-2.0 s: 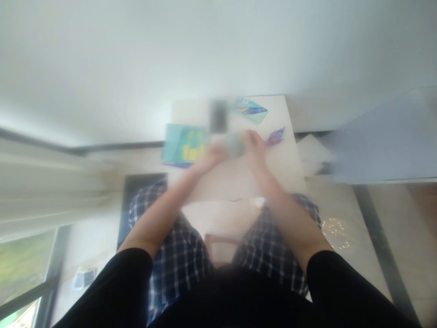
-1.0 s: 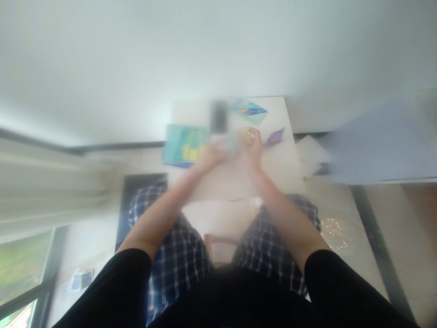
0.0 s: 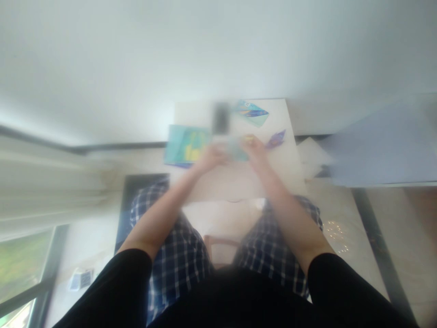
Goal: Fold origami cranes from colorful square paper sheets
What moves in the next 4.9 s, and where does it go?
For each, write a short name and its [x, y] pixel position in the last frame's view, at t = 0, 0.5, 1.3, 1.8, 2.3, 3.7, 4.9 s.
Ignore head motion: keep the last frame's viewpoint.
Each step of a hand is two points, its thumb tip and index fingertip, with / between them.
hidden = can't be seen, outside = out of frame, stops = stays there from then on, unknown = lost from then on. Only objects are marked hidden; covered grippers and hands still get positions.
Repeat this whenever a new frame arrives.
teal and yellow partly folded origami paper: [238, 149] [237, 153] [232, 153] [234, 159] [232, 155] [229, 146] [229, 156]
left hand: [228, 157]/[227, 149] [226, 158]/[226, 160] [227, 149]/[226, 149] [222, 149]/[224, 151] unknown
right hand: [238, 140]/[241, 140] [240, 145]/[240, 145] [234, 148]/[233, 148] [234, 148]/[234, 150] [239, 140]/[238, 152] [234, 158]/[234, 155] [235, 145]/[233, 158]

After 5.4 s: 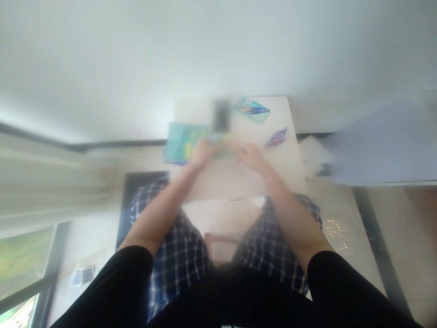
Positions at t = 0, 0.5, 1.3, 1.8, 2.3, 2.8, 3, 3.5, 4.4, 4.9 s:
teal and yellow partly folded origami paper: [223, 145] [222, 141] [228, 142] [232, 142] [237, 140] [233, 136] [231, 135] [225, 143] [224, 144] [221, 145]
left hand: [224, 146]/[216, 153] [225, 145]/[213, 155] [225, 153]/[222, 156] [226, 154]/[225, 158] [224, 148]/[225, 148] [222, 143]/[221, 149] [221, 142]/[220, 144] [214, 138]/[214, 128] [219, 140]/[222, 144] [214, 141]/[214, 136]
right hand: [232, 148]/[231, 157] [231, 151]/[232, 159] [232, 144]/[232, 148] [232, 145]/[234, 146] [233, 147]/[235, 143] [237, 137]/[234, 138] [238, 138]/[237, 141] [236, 147]/[233, 142] [235, 145]/[229, 139] [232, 152]/[223, 147]

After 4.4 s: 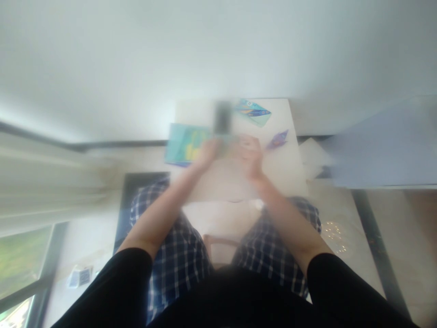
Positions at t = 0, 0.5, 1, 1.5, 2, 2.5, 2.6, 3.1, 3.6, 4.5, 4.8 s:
teal and yellow partly folded origami paper: [225, 146] [222, 147] [221, 147] [221, 149] [222, 148] [224, 150] [224, 150] [223, 156] [222, 159] [233, 143] [233, 143]
left hand: [220, 142]/[223, 145] [215, 142]/[215, 137] [217, 138]/[220, 142] unknown
right hand: [236, 147]/[230, 141] [233, 154]/[224, 148] [229, 155]/[226, 147] [230, 152]/[230, 144] [229, 153]/[236, 144] [230, 151]/[231, 154] [230, 151]/[230, 153] [227, 153]/[229, 158] [226, 158]/[226, 161] [242, 139]/[240, 149] [243, 138]/[239, 148]

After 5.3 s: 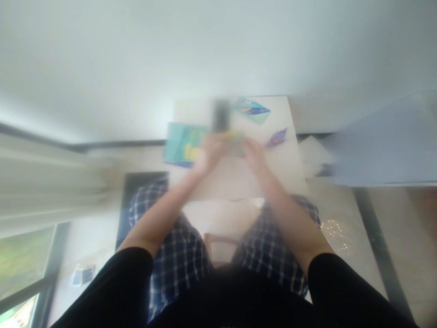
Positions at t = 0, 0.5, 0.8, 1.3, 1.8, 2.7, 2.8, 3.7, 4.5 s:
teal and yellow partly folded origami paper: [232, 143] [229, 142] [229, 145] [229, 146] [230, 149] [230, 151] [230, 151] [232, 157] [234, 158]
left hand: [225, 146]/[228, 143] [227, 147]/[222, 136] [225, 156]/[222, 157] [226, 160]/[225, 158] [226, 164]/[222, 161] [227, 166]/[223, 162] [227, 166]/[224, 161] [230, 170]/[229, 163] [229, 169]/[228, 163]
right hand: [241, 137]/[234, 142] [238, 138]/[233, 143] [236, 140]/[233, 147] [230, 154]/[227, 146] [231, 156]/[227, 147] [231, 157]/[226, 148] [232, 157]/[226, 148] [229, 154]/[230, 155] [233, 148]/[234, 154]

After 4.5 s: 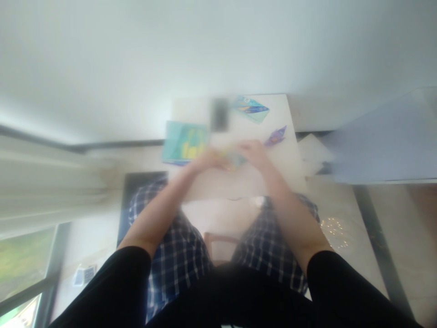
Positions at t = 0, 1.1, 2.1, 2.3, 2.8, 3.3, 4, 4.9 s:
teal and yellow partly folded origami paper: [233, 157] [230, 163] [229, 151] [229, 146] [223, 144] [227, 139] [225, 149] [220, 152]
left hand: [229, 168]/[227, 162] [227, 155]/[226, 159] [224, 160]/[225, 159] [224, 157]/[225, 155] [220, 143]/[218, 150] [222, 139]/[225, 140] [221, 140]/[224, 144] [217, 141]/[220, 142]
right hand: [232, 148]/[233, 153] [230, 149]/[229, 152] [228, 157]/[228, 152] [231, 152]/[231, 152] [230, 153]/[228, 151] [228, 152]/[225, 138] [234, 145]/[227, 142] [228, 151]/[218, 143]

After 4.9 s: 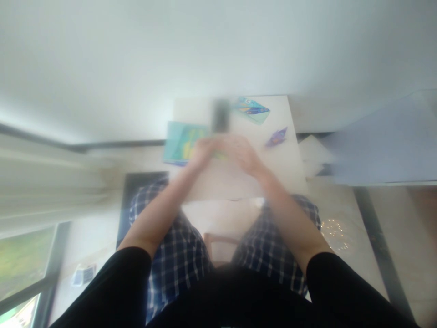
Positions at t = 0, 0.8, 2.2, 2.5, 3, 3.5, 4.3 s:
teal and yellow partly folded origami paper: [221, 152] [223, 152] [222, 156] [225, 153] [230, 151] stops
left hand: [218, 141]/[221, 143] [224, 147]/[223, 149] [221, 138]/[225, 143] [225, 138]/[227, 138] [223, 145]/[224, 141] [223, 153]/[226, 145] [229, 146]/[227, 148]
right hand: [229, 152]/[219, 144] [227, 152]/[229, 158] [228, 151]/[226, 150] [229, 149]/[229, 150] [233, 142]/[231, 147] [235, 141]/[233, 149] [238, 139]/[238, 141]

